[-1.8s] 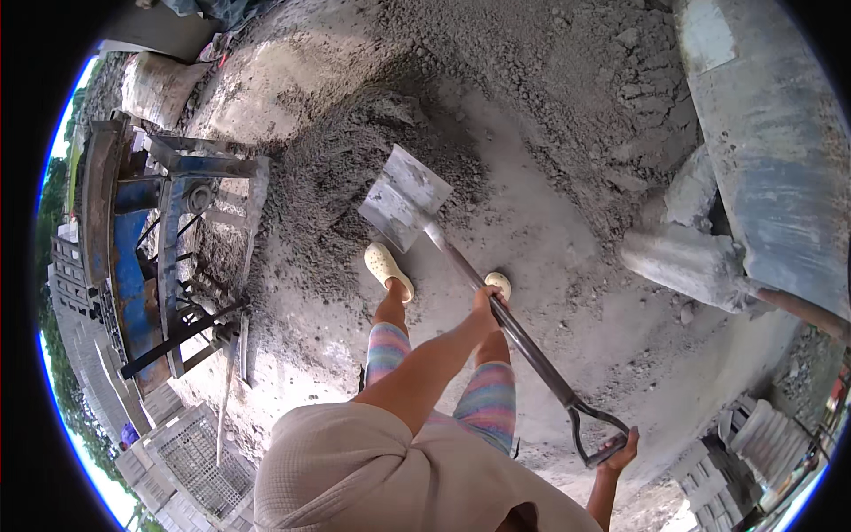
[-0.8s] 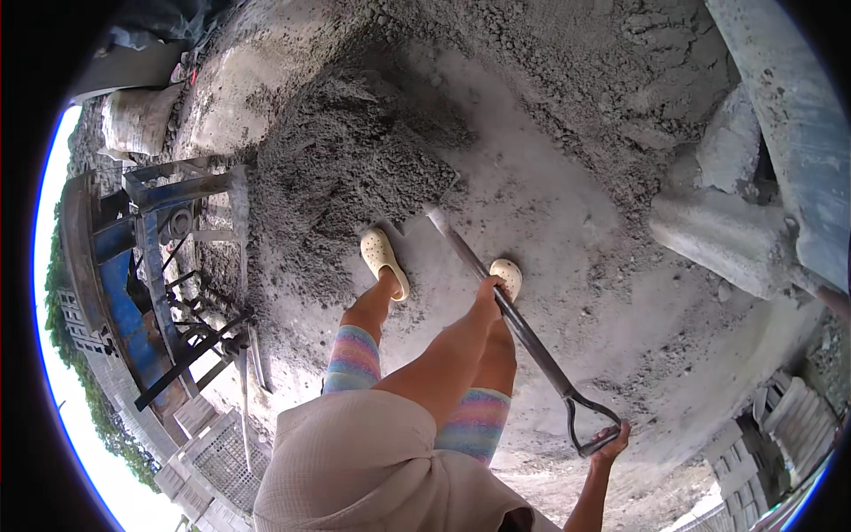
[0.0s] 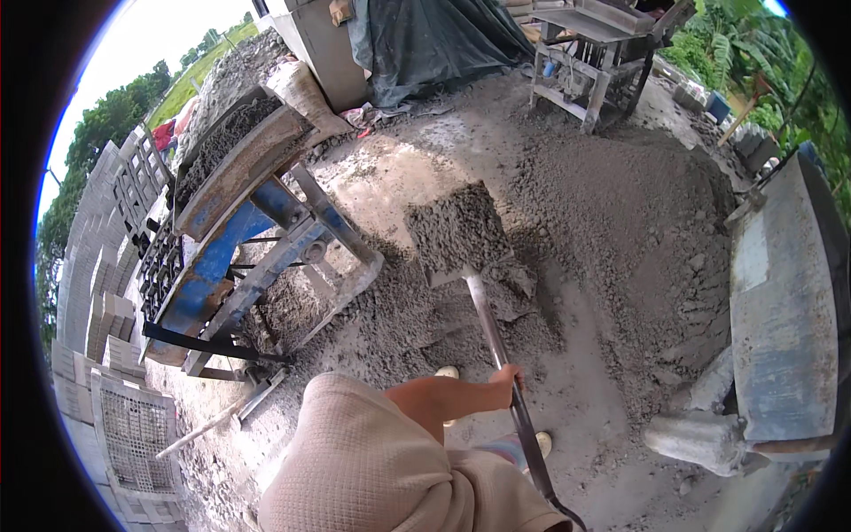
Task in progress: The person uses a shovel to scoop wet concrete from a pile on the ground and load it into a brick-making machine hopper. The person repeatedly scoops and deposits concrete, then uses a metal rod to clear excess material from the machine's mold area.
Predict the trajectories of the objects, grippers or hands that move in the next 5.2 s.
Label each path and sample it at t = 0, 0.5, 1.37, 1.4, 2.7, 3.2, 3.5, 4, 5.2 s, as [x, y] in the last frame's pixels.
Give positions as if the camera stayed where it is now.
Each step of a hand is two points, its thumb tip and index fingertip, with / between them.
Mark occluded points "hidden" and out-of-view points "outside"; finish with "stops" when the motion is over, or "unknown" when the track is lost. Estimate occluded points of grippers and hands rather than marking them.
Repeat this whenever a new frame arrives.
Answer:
metal shovel with D-handle: [496, 346] [294, 71] [502, 294] [520, 321] [547, 419] [543, 447] [484, 296] [250, 83] [591, 468]
left hand: [520, 371]/[520, 376] [298, 62]/[297, 68] [488, 264]/[488, 275] [509, 296]/[508, 305] [551, 419]/[549, 422] [556, 455]/[555, 456] [504, 308]/[504, 314] [265, 66]/[266, 69] [606, 470]/[603, 473]
right hand: [586, 524]/[570, 530] [467, 111]/[494, 114] [680, 420]/[661, 419] [680, 436]/[662, 436] [626, 516]/[615, 521] outside [598, 474]/[583, 475] [316, 78]/[343, 81] outside

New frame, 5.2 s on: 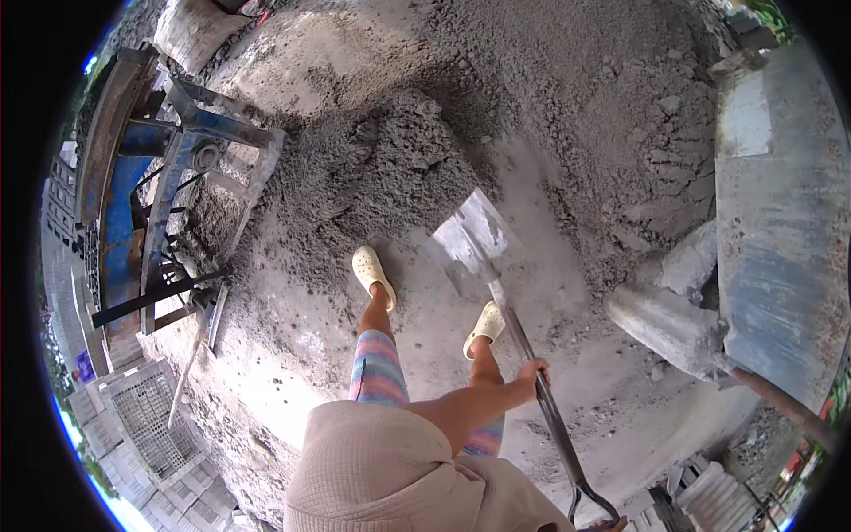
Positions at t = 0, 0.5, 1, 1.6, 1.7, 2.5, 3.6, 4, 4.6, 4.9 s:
metal shovel with D-handle: [528, 356] [477, 228] [472, 294] [484, 330] [468, 311] hidden [360, 209] [518, 346] [351, 281] [365, 300]
left hand: [544, 361]/[541, 367] [489, 225]/[487, 230] [482, 298]/[481, 303] [508, 361]/[503, 363] [490, 338]/[486, 341] unknown
right hand: [623, 514]/[606, 518] [600, 354]/[591, 362] [566, 432]/[555, 439] [561, 515]/[549, 518] [553, 493]/[539, 496] unknown

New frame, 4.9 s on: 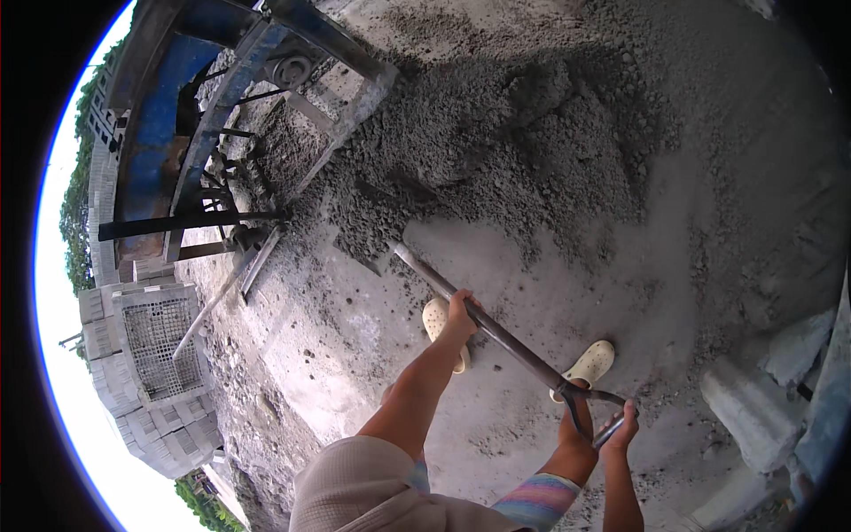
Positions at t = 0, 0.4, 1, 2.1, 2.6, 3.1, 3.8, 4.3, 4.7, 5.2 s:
metal shovel with D-handle: [465, 306] [586, 429] [272, 163] hidden [532, 382] [354, 304] [393, 264] [355, 228] [390, 264] [327, 259]
left hand: [469, 290]/[469, 296] [597, 412]/[598, 417] [337, 168]/[343, 173] unknown
right hand: [632, 401]/[623, 413] [699, 482]/[684, 486] [750, 475]/[718, 485] [404, 172]/[384, 241] [767, 463]/[756, 466] [592, 397]/[548, 412] [594, 419]/[540, 427] [509, 338]/[457, 346] [603, 458]/[539, 466] [469, 327]/[421, 358]

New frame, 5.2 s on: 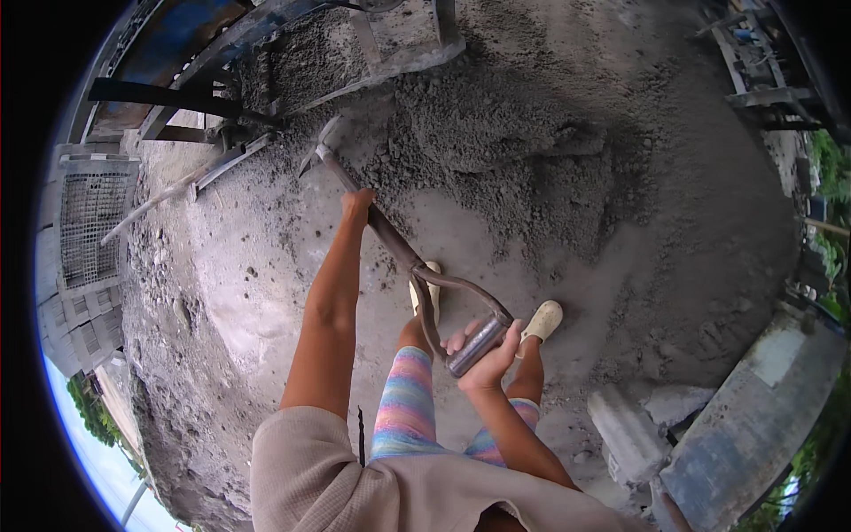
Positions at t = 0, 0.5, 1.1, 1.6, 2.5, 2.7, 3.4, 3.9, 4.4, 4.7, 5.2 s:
metal shovel with D-handle: [372, 215] [498, 285] [437, 277] [555, 319] [583, 314] [502, 362] [409, 433] [371, 430] [416, 292] [413, 285] [397, 348]
left hand: [373, 194]/[368, 200] [489, 267]/[477, 270] [420, 250]/[413, 256] [540, 292]/[524, 298] [573, 274]/[570, 275] [494, 304]/[494, 308] [428, 391]/[424, 393] [377, 425]/[372, 417] [429, 272]/[421, 275] [423, 277]/[418, 277] [405, 362]/[400, 363]
right hand: [525, 327]/[481, 338] [626, 402]/[620, 408] [556, 340]/[554, 351] [688, 372]/[688, 379] [726, 357]/[726, 354] [676, 484]/[667, 447] outside [351, 530]/[348, 531] [380, 434]/[377, 436] [372, 431]/[371, 434] [363, 482]/[361, 484]

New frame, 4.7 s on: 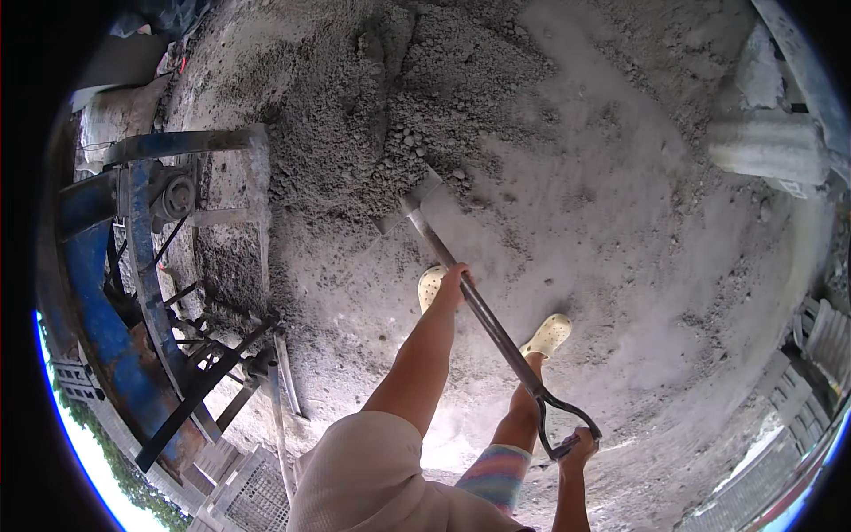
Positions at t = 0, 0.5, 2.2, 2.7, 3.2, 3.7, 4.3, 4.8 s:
metal shovel with D-handle: [464, 283] [515, 346] hidden [491, 340] [535, 415] hidden hidden [359, 88]
left hand: [468, 265]/[465, 270] [536, 347]/[534, 352] unknown
right hand: [581, 430]/[582, 433] [622, 473]/[622, 475] unknown

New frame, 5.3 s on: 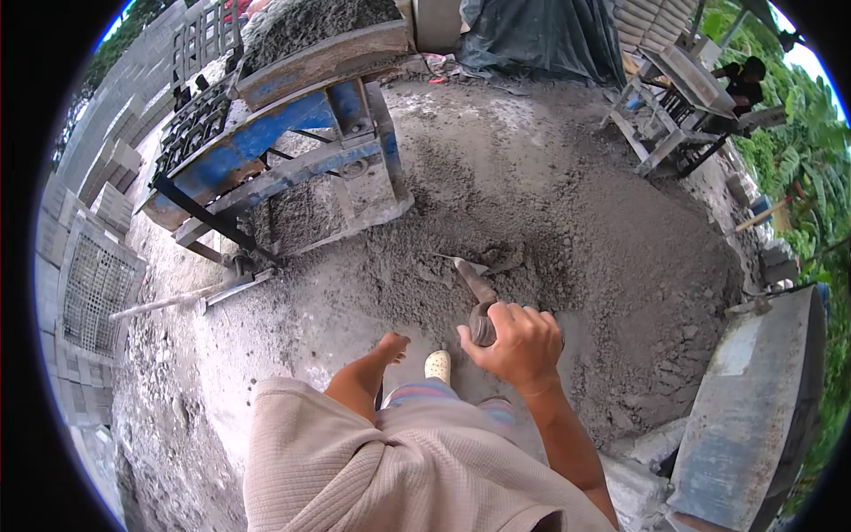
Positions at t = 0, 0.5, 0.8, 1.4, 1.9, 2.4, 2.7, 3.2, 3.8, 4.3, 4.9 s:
metal shovel with D-handle: [477, 286] [471, 278] [501, 302] [480, 329] [401, 306] [411, 342] [431, 354] [355, 415] [370, 399] [382, 386] [375, 408]
left hand: [408, 341]/[405, 344] [382, 397]/[382, 399] [422, 422]/[422, 424] [466, 331]/[493, 329] [316, 394]/[320, 396] [382, 528]/[387, 528] [302, 501]/[307, 501] [264, 512]/[268, 512] [276, 516]/[281, 515] [292, 429]/[300, 429] [407, 364]/[454, 398]
right hand: [471, 330]/[498, 329] [468, 289]/[487, 270] [500, 313]/[514, 293] [471, 405]/[479, 375] [441, 346]/[452, 316] [457, 363]/[457, 336] [469, 387]/[472, 362] [352, 435]/[349, 415] [356, 421]/[355, 404] [406, 450]/[421, 423] outside

